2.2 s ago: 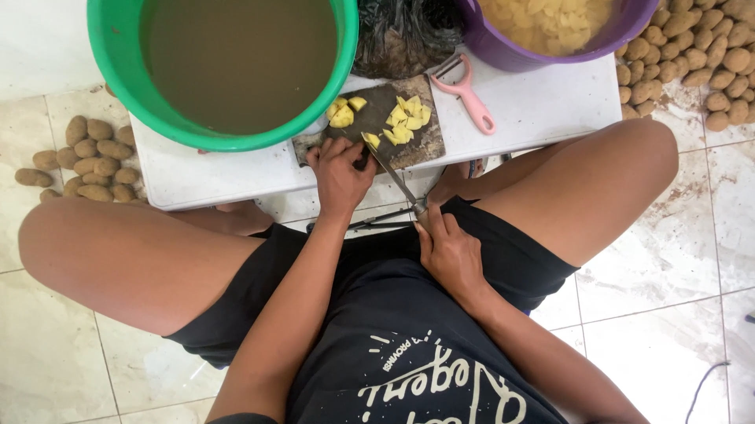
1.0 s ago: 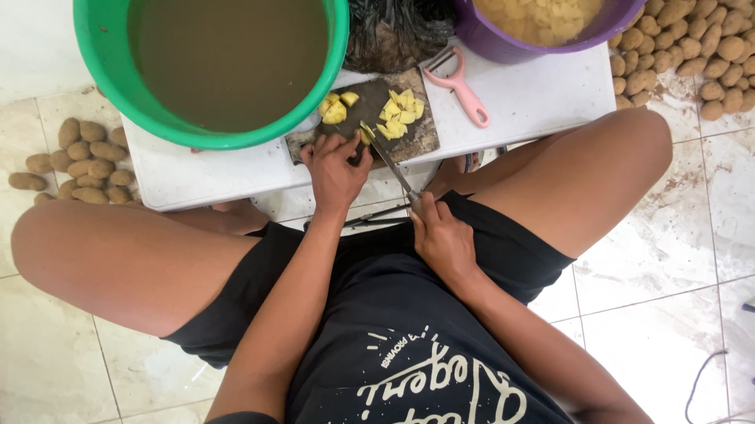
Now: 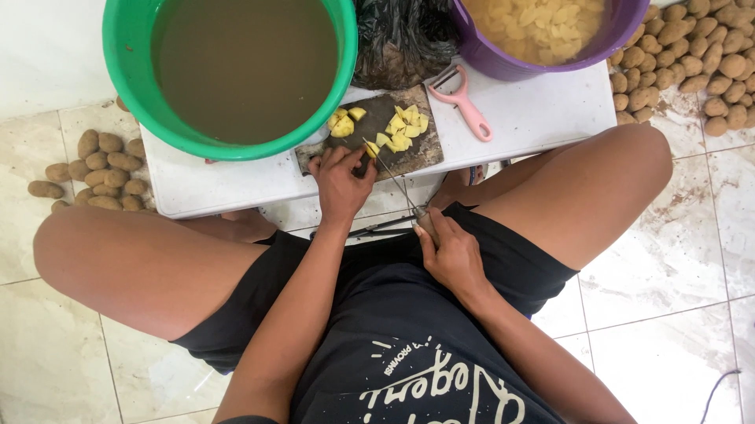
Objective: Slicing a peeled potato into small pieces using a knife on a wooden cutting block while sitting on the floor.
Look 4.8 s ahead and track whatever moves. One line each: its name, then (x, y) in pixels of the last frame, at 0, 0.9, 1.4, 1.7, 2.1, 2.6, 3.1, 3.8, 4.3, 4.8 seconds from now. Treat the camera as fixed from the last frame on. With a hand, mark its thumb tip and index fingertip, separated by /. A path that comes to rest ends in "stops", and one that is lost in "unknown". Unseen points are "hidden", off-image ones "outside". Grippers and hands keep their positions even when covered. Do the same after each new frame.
kitchen knife: (403, 194) (401, 192) (400, 192) (404, 193) (424, 199) (449, 189) (460, 191) (428, 195) (416, 189) (418, 186)
left hand: (371, 159)/(365, 147) (370, 158)/(367, 155) (370, 159)/(366, 153) (371, 158)/(367, 148) (372, 159)/(367, 145) (387, 167)/(403, 142) (377, 161)/(389, 134) (380, 153)/(368, 139) (375, 150)/(372, 145) (366, 150)/(367, 146)
right hand: (419, 229)/(430, 207) (416, 231)/(425, 207) (412, 225)/(423, 203) (417, 229)/(431, 207) (446, 231)/(452, 218) (465, 226)/(476, 198) (477, 228)/(485, 203) (436, 223)/(446, 196) (430, 227)/(437, 201) (430, 225)/(439, 199)

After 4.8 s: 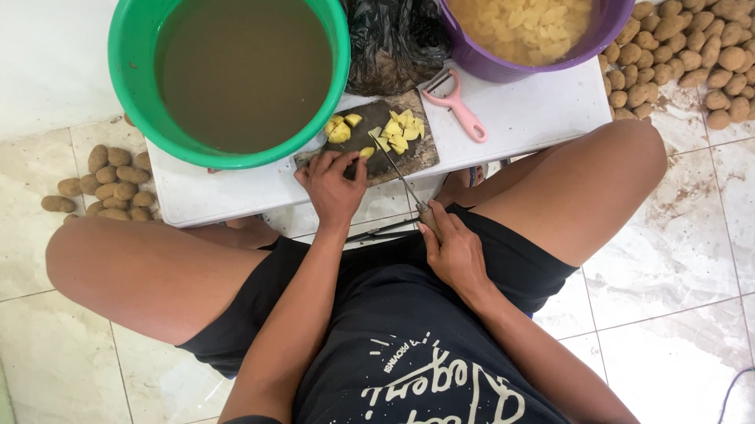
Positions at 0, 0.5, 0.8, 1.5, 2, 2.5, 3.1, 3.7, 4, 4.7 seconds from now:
kitchen knife: (408, 188) (411, 190) (411, 191) (403, 199) (399, 195) (404, 194) (402, 196) (397, 194) (393, 186) (402, 196)
right hand: (421, 226)/(429, 201) (422, 226)/(430, 200) (422, 224)/(431, 200) (417, 231)/(420, 206) (415, 227)/(417, 203) (421, 229)/(424, 205) (418, 229)/(420, 205) (416, 229)/(416, 203) (410, 219)/(412, 194) (422, 234)/(428, 207)

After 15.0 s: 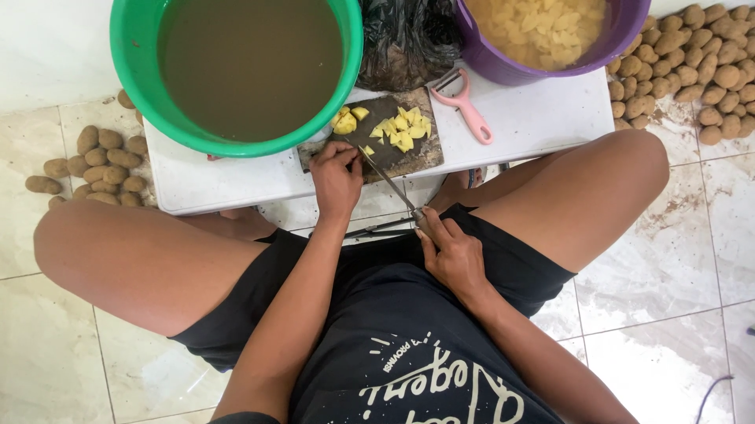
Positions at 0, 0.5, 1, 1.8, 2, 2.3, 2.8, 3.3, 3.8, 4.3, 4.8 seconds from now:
kitchen knife: (402, 197) (400, 188) (403, 196) (410, 195) (406, 194) (403, 194) (415, 187) (453, 188) (429, 205) (421, 192) (422, 181)
peeled potato chunk: (360, 113) (360, 113) (360, 113) (360, 113) (360, 113) (360, 113) (360, 113) (360, 113) (360, 113) (360, 113) (363, 128)
left hand: (361, 153)/(360, 149) (360, 152)/(361, 151) (361, 153)/(361, 152) (362, 152)/(363, 151) (361, 151)/(363, 150) (360, 150)/(362, 150) (366, 147)/(369, 143) (406, 136)/(385, 111) (352, 144)/(352, 129) (364, 132)/(368, 117) (370, 126)/(375, 110)
right hand: (421, 230)/(423, 205) (417, 219)/(418, 195) (421, 232)/(424, 207) (426, 234)/(431, 208) (424, 231)/(428, 207) (420, 228)/(423, 205) (434, 223)/(442, 198) (479, 222)/(474, 203) (438, 234)/(441, 205) (432, 222)/(435, 197) (433, 217)/(440, 191)

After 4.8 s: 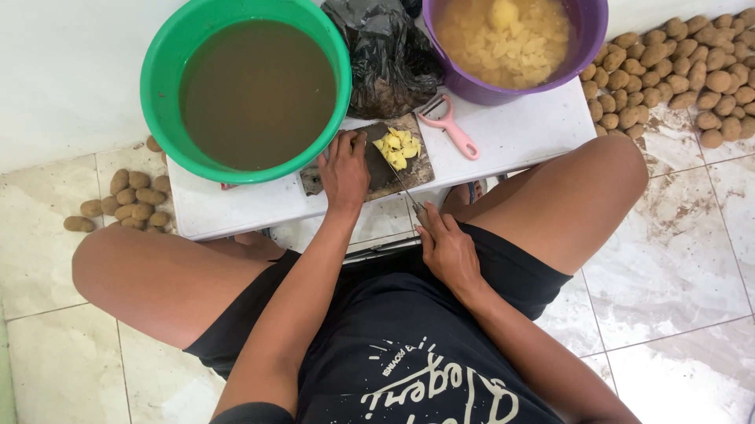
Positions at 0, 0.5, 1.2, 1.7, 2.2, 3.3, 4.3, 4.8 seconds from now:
kitchen knife: (408, 194) (406, 191) (404, 194) (401, 194) (400, 197) (397, 211) (399, 218) (408, 217)
peeled potato chunk: (357, 151) (361, 165) (359, 166) (358, 173) stops
left hand: (361, 149)/(365, 134) (371, 174)/(361, 161) (355, 173)/(366, 171) (362, 177)/(355, 165) (365, 175)/(361, 168) (363, 176)/(363, 177) (363, 176)/(361, 168) (362, 178)/(361, 168)
right hand: (421, 227)/(426, 203) (418, 224)/(425, 199) (418, 226)/(423, 200) (415, 227)/(421, 202) (416, 233)/(420, 206) (410, 240)/(410, 214) (412, 250)/(416, 223) (420, 254)/(424, 227)

